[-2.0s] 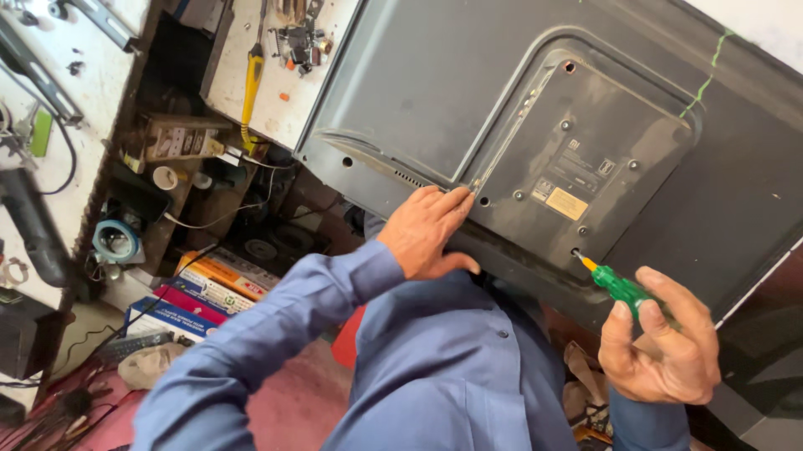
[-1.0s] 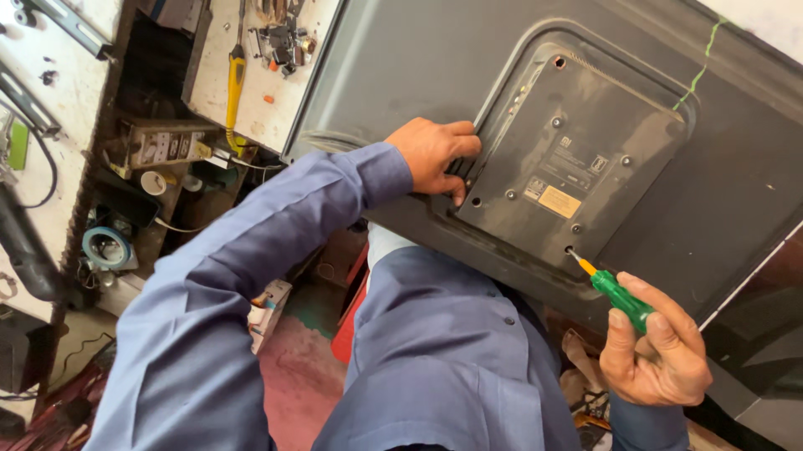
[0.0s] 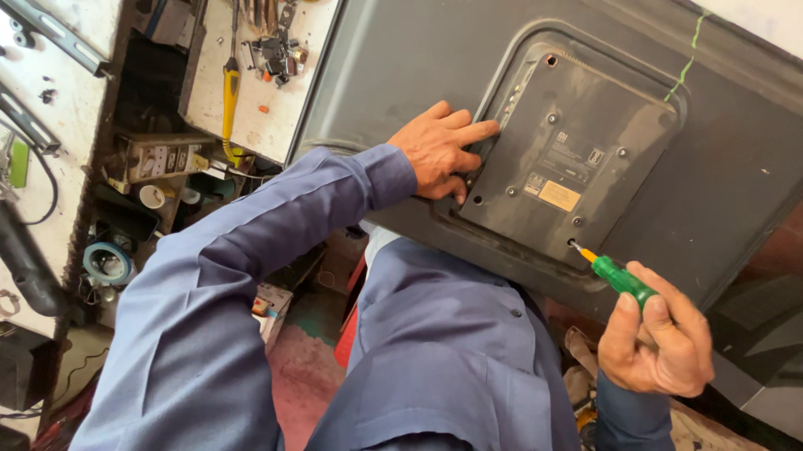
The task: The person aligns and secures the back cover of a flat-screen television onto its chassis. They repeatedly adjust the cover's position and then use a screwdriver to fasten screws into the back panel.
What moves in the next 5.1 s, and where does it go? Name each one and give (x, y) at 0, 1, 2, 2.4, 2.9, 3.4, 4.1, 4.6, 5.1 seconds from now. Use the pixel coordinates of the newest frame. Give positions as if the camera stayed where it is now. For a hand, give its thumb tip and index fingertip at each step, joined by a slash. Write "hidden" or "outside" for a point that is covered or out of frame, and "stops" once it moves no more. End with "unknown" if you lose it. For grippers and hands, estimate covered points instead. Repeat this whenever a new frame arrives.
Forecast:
green-handled screwdriver: (614, 273) (617, 284) (618, 276) (618, 277) (616, 271) (614, 276) (606, 267) (624, 260) (647, 252)
left hand: (461, 193)/(465, 169) (461, 189)/(468, 165) (462, 185)/(469, 164) (463, 189)/(469, 165) (461, 189)/(469, 162) (458, 195)/(467, 166) (461, 200)/(467, 168) (297, 131)/(286, 105) (79, 100)/(74, 101)
right hand: (625, 290)/(654, 303) (628, 297)/(651, 318) (628, 291)/(652, 306) (628, 287)/(652, 305) (627, 285)/(650, 299) (618, 286)/(649, 299) (592, 268)/(640, 264) unknown

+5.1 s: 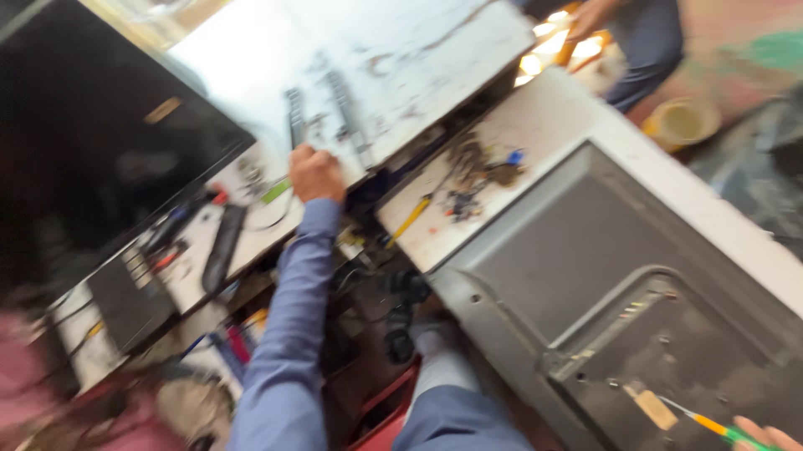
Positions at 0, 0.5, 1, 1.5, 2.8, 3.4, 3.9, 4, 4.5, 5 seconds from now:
green-handled screwdriver: (730, 449) (760, 444) outside outside (652, 404) (627, 378) (602, 376) (597, 374) (603, 383) (615, 395)
small dark screw: hidden hidden (595, 393) (599, 400) (599, 353) hidden hidden hidden hidden hidden
left hand: (332, 160)/(329, 159) (428, 221)/(433, 216) (592, 382)/(592, 385) (591, 387)/(594, 390) (567, 349)/(570, 321) (569, 349)/(572, 318) (568, 351)/(577, 321) (568, 349)/(577, 318) (569, 356)/(575, 329) (570, 360)/(576, 332)

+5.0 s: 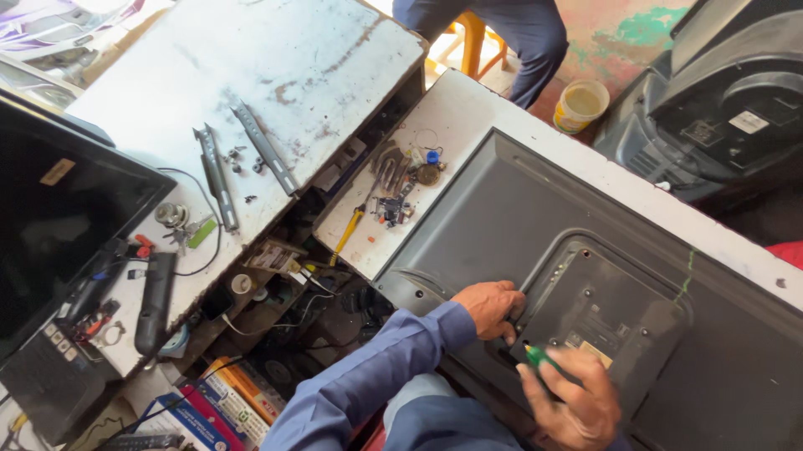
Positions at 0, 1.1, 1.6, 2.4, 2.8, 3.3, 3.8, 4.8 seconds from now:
green-handled screwdriver: (537, 357) (536, 349) (537, 352) (545, 338) (539, 334) (506, 363) (600, 366) (656, 352)
left hand: (508, 340)/(509, 312) (506, 340)/(507, 313) (501, 334)/(506, 306) (500, 324)/(505, 292) (495, 331)/(530, 279) (492, 331)/(526, 282) (535, 281)/(543, 240) (535, 287)/(550, 251)
right hand: (518, 361)/(541, 367) (529, 354)/(548, 360) (530, 363)/(549, 364) (524, 350)/(548, 349) (512, 356)/(542, 354) (513, 400)/(519, 386) (647, 347)/(673, 334) (633, 337)/(655, 334)

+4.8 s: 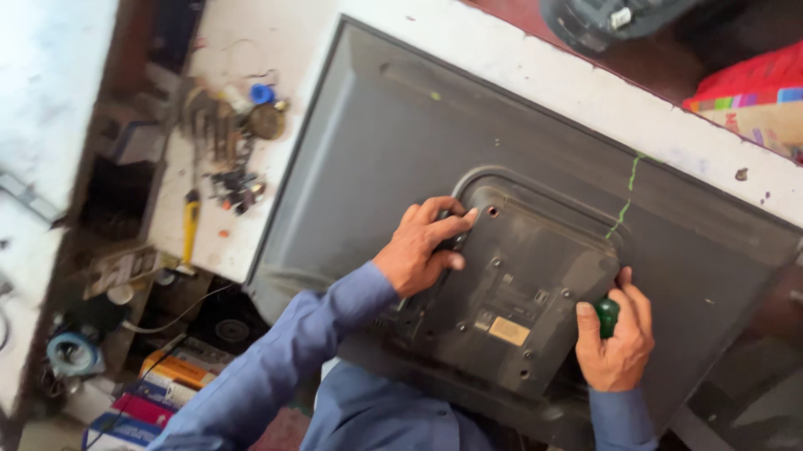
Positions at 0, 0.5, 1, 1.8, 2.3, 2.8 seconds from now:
green-handled screwdriver: (606, 316) hidden hidden outside outside outside
small dark screw: hidden hidden hidden hidden (431, 328) (450, 309)
left hand: (460, 266)/(475, 217) (249, 260)/(229, 245) (50, 249)/(52, 250) (389, 315)/(397, 306) (420, 321)/(434, 318) (442, 300)/(456, 296)

